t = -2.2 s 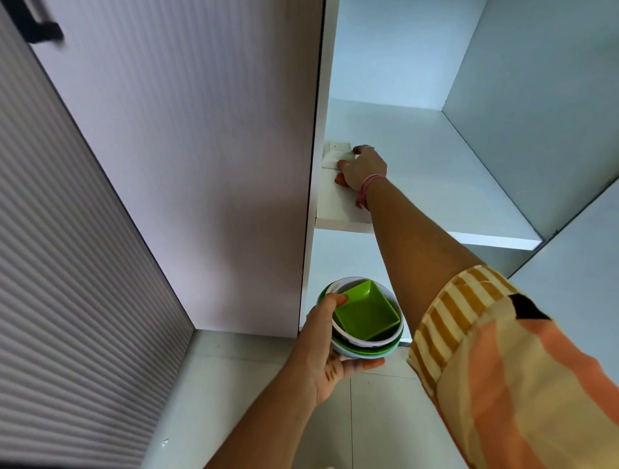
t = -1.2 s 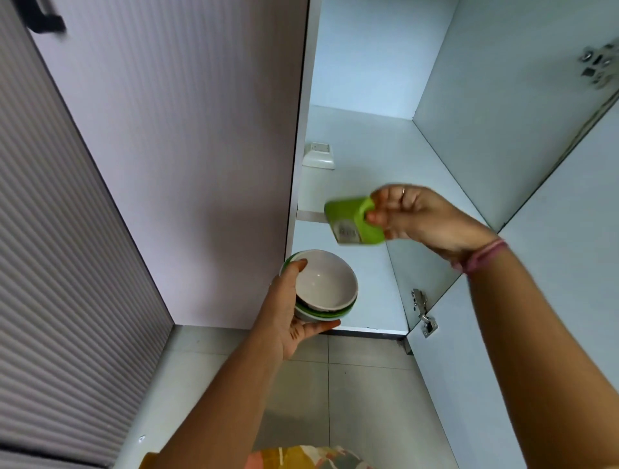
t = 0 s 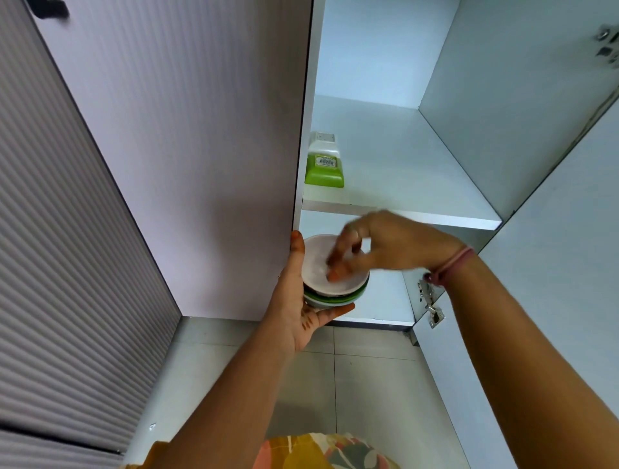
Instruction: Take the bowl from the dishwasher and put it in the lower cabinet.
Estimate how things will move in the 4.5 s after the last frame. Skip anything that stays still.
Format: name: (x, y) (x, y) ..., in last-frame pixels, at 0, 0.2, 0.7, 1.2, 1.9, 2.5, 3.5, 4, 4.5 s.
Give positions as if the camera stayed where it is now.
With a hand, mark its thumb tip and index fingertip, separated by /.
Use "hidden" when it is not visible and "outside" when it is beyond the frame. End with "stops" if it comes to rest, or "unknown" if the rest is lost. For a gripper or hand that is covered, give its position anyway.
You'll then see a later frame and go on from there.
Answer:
white floral bowl: (333, 265) (337, 264) (405, 140) (377, 146) stops
round green bowl: (335, 297) (334, 298) (341, 273) (337, 276) (340, 277) (341, 275) (445, 150) (432, 153) (430, 153)
light blue bowl: (333, 305) (332, 305) (339, 309) (333, 312) (336, 313) (338, 312) (357, 284) (348, 284) (344, 283)
left hand: (301, 239)/(326, 261) (300, 238)/(336, 258) (305, 242)/(333, 265) (304, 245)/(330, 267) (308, 248)/(332, 266) (306, 245)/(343, 266) (321, 250)/(348, 268) (313, 249)/(339, 268) (310, 250)/(336, 267)
right hand: (330, 274)/(327, 266) (355, 300)/(344, 287) (427, 155)/(428, 144) (392, 126)/(388, 144) (382, 127)/(383, 158) (370, 316)/(362, 300) (460, 162)/(459, 156) (418, 153)/(446, 159) (413, 163)/(448, 162)

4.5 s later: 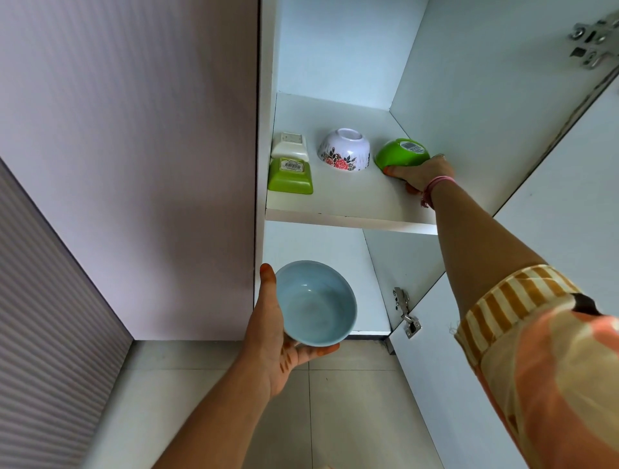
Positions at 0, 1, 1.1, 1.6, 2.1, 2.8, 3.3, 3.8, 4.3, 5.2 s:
light blue bowl: (314, 303) (392, 223) (426, 199) (408, 187) (399, 190) (456, 127) (456, 127) (456, 127) hidden hidden
pale pink cabinet door: (566, 227) (566, 227) (566, 227) (566, 227) (566, 227) (566, 227) outside outside (486, 114) (455, 164)
left hand: (274, 267)/(305, 284) (290, 263)/(325, 282) (297, 268)/(326, 287) (309, 276)/(334, 294) (313, 272)/(333, 289) (511, 14)/(598, 128) unknown
right hand: (386, 166)/(421, 165) (424, 252)/(423, 255) (448, 223)/(448, 229) (430, 201)/(425, 214) (427, 207)/(428, 217) unknown

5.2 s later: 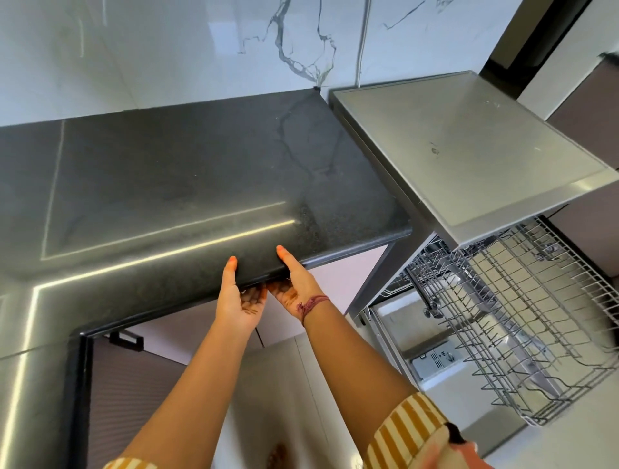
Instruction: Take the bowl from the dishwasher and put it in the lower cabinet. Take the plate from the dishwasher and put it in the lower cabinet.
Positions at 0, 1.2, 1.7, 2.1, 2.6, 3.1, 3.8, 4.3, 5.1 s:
pale pink cabinet door: (324, 293) (301, 292) stops
light gray wire cup rack: (522, 319) (522, 319) (522, 319) (522, 319) (530, 301) (496, 254) (465, 234) (450, 231) (450, 231)
left hand: (240, 257)/(249, 271) outside outside outside (590, 369)/(603, 385) (535, 301)/(547, 305) (483, 240)/(485, 241) (467, 264)/(465, 264) (449, 297)/(445, 297)
right hand: (274, 252)/(271, 262) (617, 454)/(608, 456) outside outside outside/(604, 348) (562, 284)/(555, 288) (510, 241)/(498, 238) (487, 267)/(476, 260) (462, 289)/(453, 291)

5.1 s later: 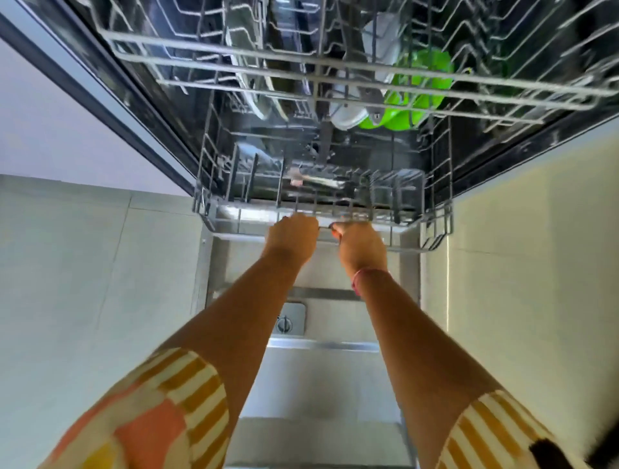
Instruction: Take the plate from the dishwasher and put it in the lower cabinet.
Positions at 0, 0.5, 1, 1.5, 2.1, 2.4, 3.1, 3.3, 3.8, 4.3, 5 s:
dark gray wire plate rack: (324, 160) (316, 249) (315, 321) (316, 325) (321, 321) stops
cream speckled plate: (246, 68) (246, 68) (246, 68) (246, 68) (246, 68) (233, 235) (186, 255) (158, 288) (161, 313) (133, 341) (109, 383)
tan speckled plate: (273, 68) (273, 68) (273, 68) (273, 68) (273, 68) (273, 68) (273, 68) (272, 237) (250, 247) (163, 326) (131, 362)
left hand: (301, 231)/(306, 230) (295, 374)/(298, 370) outside/(292, 466) outside (212, 377)/(216, 374) (198, 264)/(194, 272) (76, 272)/(108, 282) (20, 311)/(77, 306) outside/(79, 336) outside outside
right hand: (342, 231)/(332, 227) (338, 378)/(323, 365) outside/(321, 457) outside (277, 428)/(277, 412) (246, 368)/(243, 362) (256, 299)/(242, 302) (249, 292)/(241, 293) (220, 337)/(209, 339) outside outside/(146, 453)

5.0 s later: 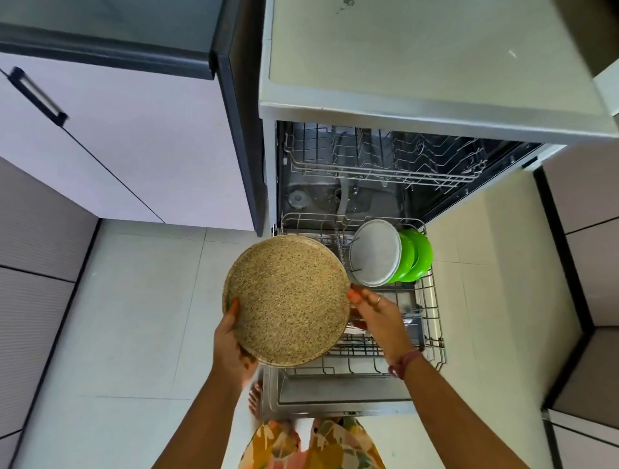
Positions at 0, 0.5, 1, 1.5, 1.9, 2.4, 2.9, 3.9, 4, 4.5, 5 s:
tan speckled plate: (287, 300) (281, 302) (296, 301) (347, 338) hidden hidden hidden hidden hidden hidden hidden
dark gray speckled plate: (339, 248) (341, 250) (341, 258) (347, 266) (346, 275) (326, 284) (329, 283) (278, 349) (284, 351) hidden hidden
white speckled plate: (374, 252) (374, 252) (374, 252) (374, 252) (374, 252) (378, 250) (386, 240) (342, 279) (343, 282) (366, 290) (346, 288)
left hand: (241, 302)/(252, 292) (245, 315)/(257, 303) (256, 310)/(271, 296) (278, 275)/(309, 267) (312, 280)/(314, 275) (296, 294)/(305, 285) (297, 295)/(307, 283) (252, 280)/(295, 269) (258, 278)/(304, 271) (347, 301)/(340, 283) (326, 299)/(332, 284)
right hand: (349, 296)/(348, 288) (344, 266)/(340, 268) (377, 289)/(372, 286) (407, 261)/(401, 237) (402, 275)/(400, 246) (395, 260)/(395, 265) (406, 254)/(408, 248) (420, 255)/(425, 236) (423, 255)/(419, 242) (449, 260)/(433, 254) (414, 274)/(408, 278)

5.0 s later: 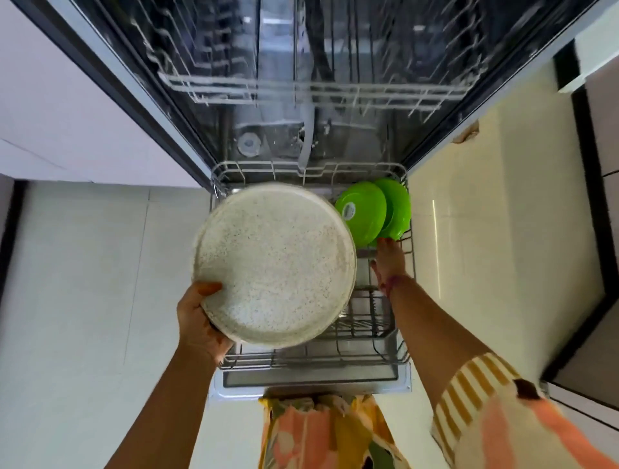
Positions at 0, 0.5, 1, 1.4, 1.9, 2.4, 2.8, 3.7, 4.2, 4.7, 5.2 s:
white speckled plate: (275, 264) (269, 250) (263, 244) (276, 237) (270, 239) (290, 235) (281, 237) outside hidden hidden hidden
green leaf-pattern plate: (361, 214) (358, 215) (320, 181) (247, 241) (266, 238) (289, 235) (272, 237) hidden hidden hidden hidden
green leaf-pattern plate: (394, 208) (394, 208) (394, 208) (394, 208) (394, 208) (384, 209) (339, 205) hidden hidden hidden hidden
left hand: (220, 288)/(229, 266) (228, 277)/(237, 258) (217, 265)/(232, 248) (193, 244)/(237, 228) (211, 248)/(236, 234) (240, 246)/(258, 233) (215, 247)/(243, 231) outside unknown
right hand: (378, 240)/(372, 244) (372, 226)/(371, 229) (388, 240)/(383, 225) (315, 304)/(299, 290) (395, 232)/(396, 229) (409, 208)/(406, 207) (368, 275)/(357, 258) unknown

